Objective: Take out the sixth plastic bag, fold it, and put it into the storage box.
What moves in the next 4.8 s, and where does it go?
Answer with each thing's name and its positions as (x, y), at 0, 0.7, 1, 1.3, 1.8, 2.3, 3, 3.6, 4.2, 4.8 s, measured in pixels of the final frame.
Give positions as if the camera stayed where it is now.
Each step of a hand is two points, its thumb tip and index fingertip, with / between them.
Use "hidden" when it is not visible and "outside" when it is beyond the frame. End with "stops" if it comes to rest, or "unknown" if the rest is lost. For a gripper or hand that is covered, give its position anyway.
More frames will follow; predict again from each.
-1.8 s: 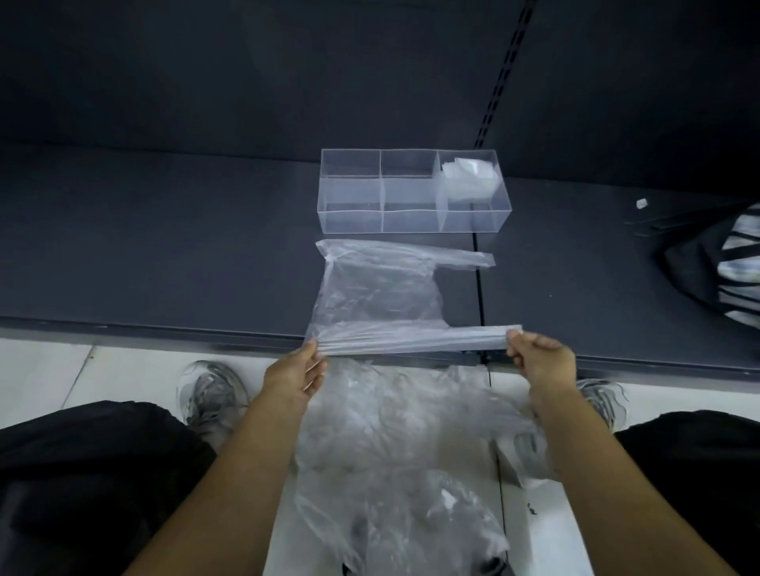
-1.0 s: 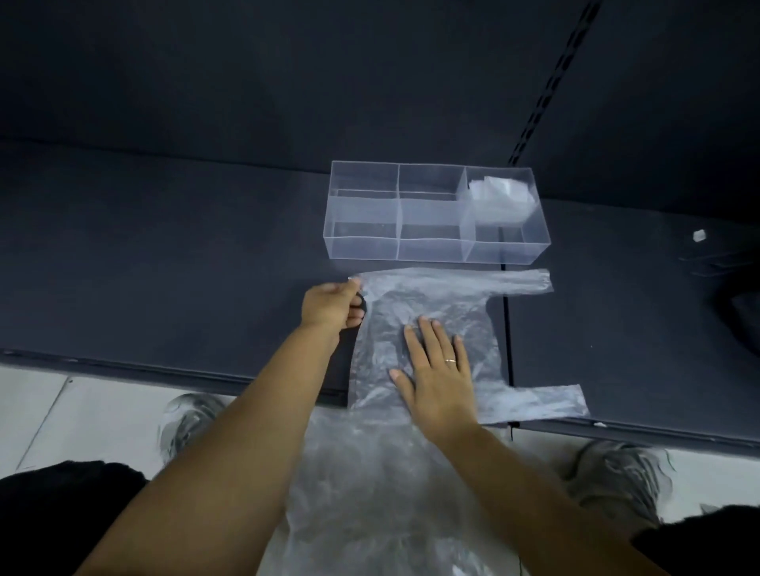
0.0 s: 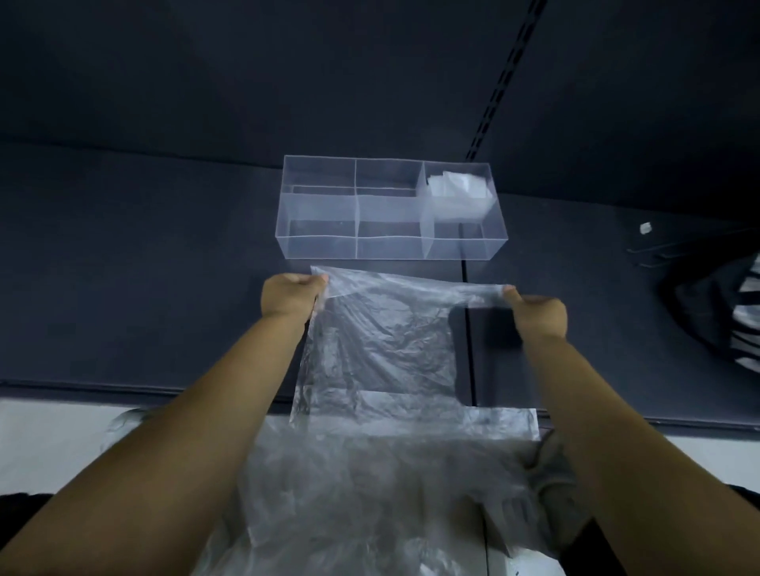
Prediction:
translucent plastic bag: (386, 350) (377, 350) (380, 350) (380, 348) (382, 347) (369, 336) (375, 348) (373, 330) (375, 321) (358, 324)
left hand: (328, 274)/(327, 289) (315, 278)/(313, 284) (317, 280)/(313, 284) (314, 279)/(311, 283) (299, 279)/(292, 286) (336, 328)/(320, 287) (313, 426)/(333, 404) (288, 322)/(286, 320) (311, 304)/(310, 286) (344, 351)/(329, 309)
right hand: (509, 286)/(509, 304) (494, 282)/(495, 288) (495, 283)/(506, 278) (505, 281)/(500, 291) (517, 287)/(528, 276) (359, 344)/(381, 301) (391, 442)/(386, 399) (491, 318)/(488, 330) (474, 297)/(482, 304) (372, 320)/(388, 282)

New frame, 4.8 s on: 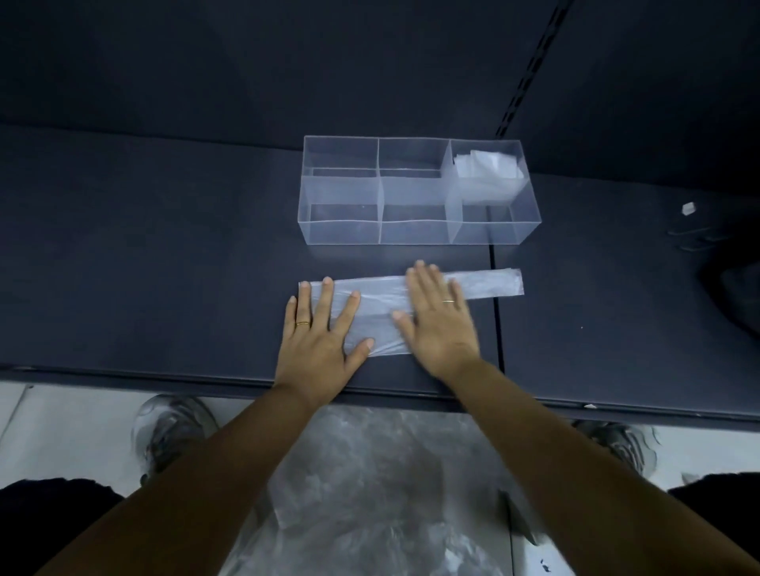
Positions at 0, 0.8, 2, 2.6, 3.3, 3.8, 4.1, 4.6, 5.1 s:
translucent plastic bag: (382, 311) (391, 311) (387, 310) (412, 307) (409, 307) (409, 307) (418, 320) (393, 325) (380, 314)
left hand: (369, 339)/(352, 297) (395, 356)/(386, 309) (299, 306)/(294, 303) (372, 348)/(349, 299) (376, 350)/(351, 298) (377, 350)/(352, 300) (368, 353)/(353, 294) (477, 331)/(471, 309) (420, 309)/(412, 311)
right hand: (396, 308)/(412, 268) (449, 334)/(451, 341) (441, 295)/(442, 304) (378, 317)/(374, 283) (509, 290)/(516, 268) (511, 290)/(512, 299) (515, 335)/(514, 325) (500, 338)/(500, 323) (460, 331)/(455, 315)

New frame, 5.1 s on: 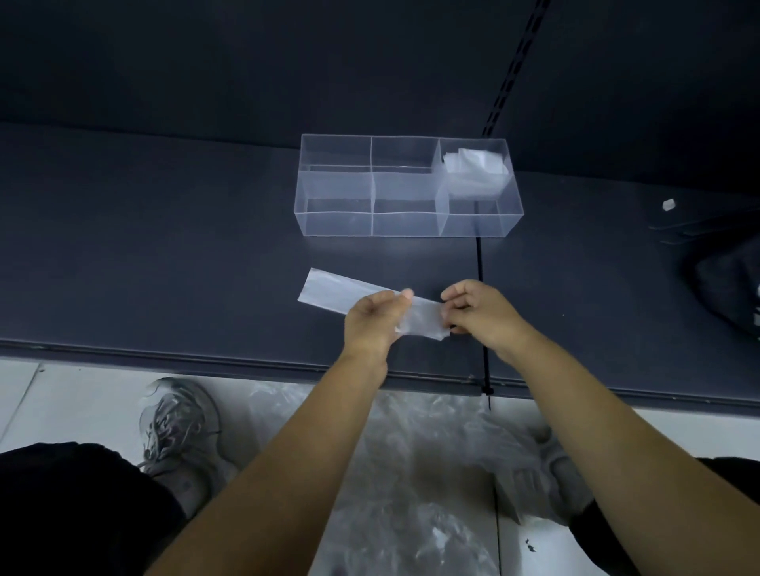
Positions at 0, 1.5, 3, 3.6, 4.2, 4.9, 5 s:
translucent plastic bag: (370, 299) (345, 292) (351, 300) (359, 307) (357, 311) (384, 310) (405, 291)
left hand: (407, 294)/(400, 296) (382, 321)/(372, 290) (369, 313)/(374, 332) (329, 299)/(327, 292) (368, 329)/(341, 287) (399, 289)/(381, 265) (415, 283)/(413, 263)
right hand: (446, 316)/(441, 302) (411, 294)/(416, 273) (427, 327)/(389, 281) (377, 308)/(382, 313) (379, 315)/(389, 323) (401, 314)/(398, 292) (422, 296)/(417, 270)

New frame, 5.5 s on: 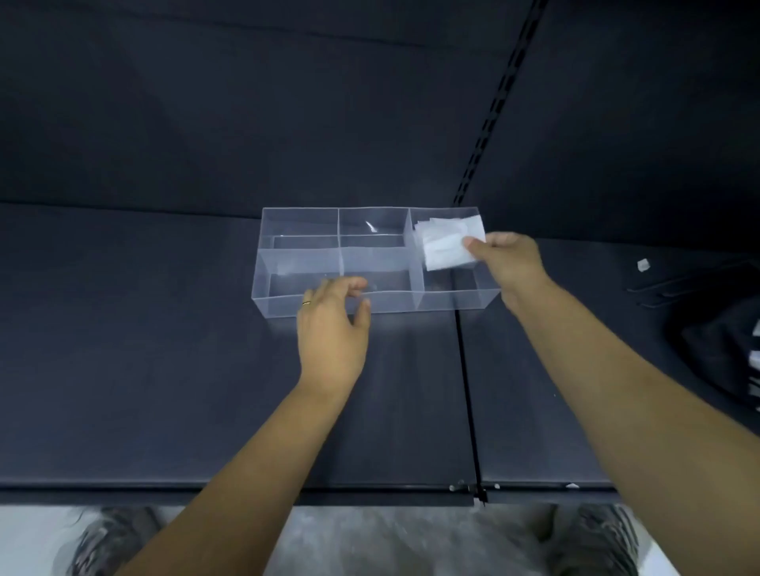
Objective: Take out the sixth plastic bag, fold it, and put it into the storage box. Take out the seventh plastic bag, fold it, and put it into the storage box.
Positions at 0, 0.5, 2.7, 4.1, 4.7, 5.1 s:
translucent plastic bag: hidden hidden outside (375, 448) (313, 437) (309, 438)
left hand: (366, 298)/(364, 280) (377, 342)/(355, 289) outside/(429, 477) (364, 361)/(362, 372) (258, 366)/(258, 381) (239, 357)/(236, 373)
right hand: (462, 238)/(469, 244) (466, 235)/(467, 228) (457, 468)/(415, 479) (399, 347)/(414, 359) (405, 437)/(401, 417) (457, 372)/(457, 379)

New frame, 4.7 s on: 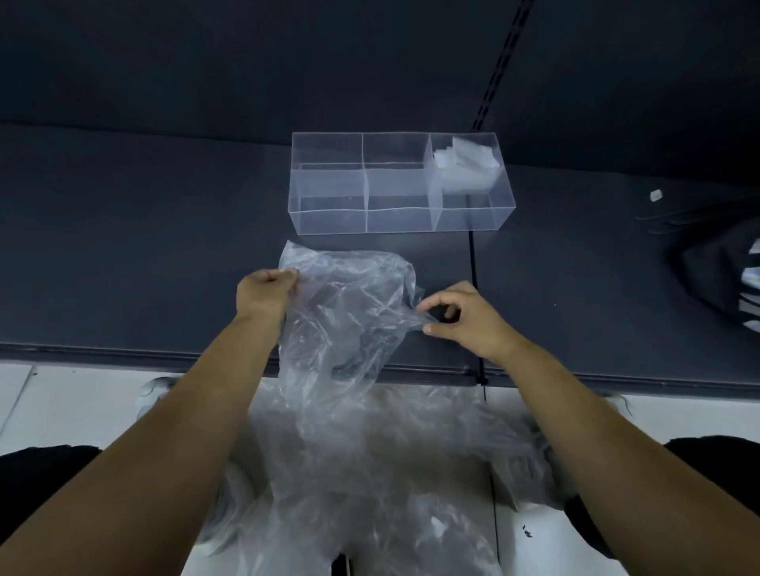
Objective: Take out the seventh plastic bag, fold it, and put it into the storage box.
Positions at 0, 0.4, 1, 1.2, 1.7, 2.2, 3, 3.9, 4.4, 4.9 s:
translucent plastic bag: (342, 327) (339, 326) (348, 305) (346, 308) (350, 309) (369, 310) (385, 309) (384, 309) (377, 308) (378, 309)
left hand: (294, 268)/(295, 280) (278, 261)/(276, 273) (269, 291)/(274, 309) (293, 338)/(301, 365) (278, 342)/(282, 355) (297, 358)/(297, 370) (310, 364)/(315, 373) (338, 317)/(316, 281) (346, 281)/(327, 244) (358, 375)/(351, 330)
right hand: (420, 330)/(417, 313) (468, 273)/(468, 279) (447, 310)/(442, 308) (373, 394)/(381, 364) (464, 345)/(473, 352) (509, 329)/(508, 324) (538, 345)/(544, 338) (455, 309)/(489, 279) (394, 277)/(414, 242) (416, 329)/(433, 286)

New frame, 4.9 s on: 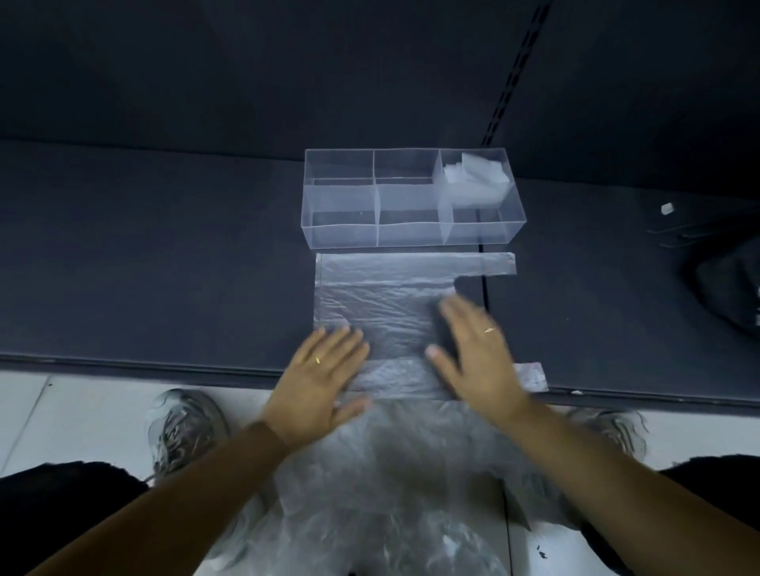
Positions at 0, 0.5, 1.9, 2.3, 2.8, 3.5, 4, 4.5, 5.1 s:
translucent plastic bag: (389, 323) (382, 319) (390, 296) (392, 290) (394, 295) (392, 288) (392, 283) (392, 284) (408, 282)
left hand: (370, 389)/(363, 343) (327, 363)/(330, 367) (352, 305)/(349, 277) (364, 318)/(352, 275) (367, 324)/(334, 270) (368, 331)/(376, 303) (355, 302)/(364, 296) (310, 281)/(311, 275) (366, 333)/(351, 294)
right hand: (428, 343)/(444, 300) (451, 376)/(451, 379) (503, 285)/(504, 285) (372, 308)/(369, 273) (464, 293)/(487, 259) (439, 312)/(443, 317) (437, 289)/(432, 297) (434, 274)/(450, 289) (344, 328)/(344, 280)

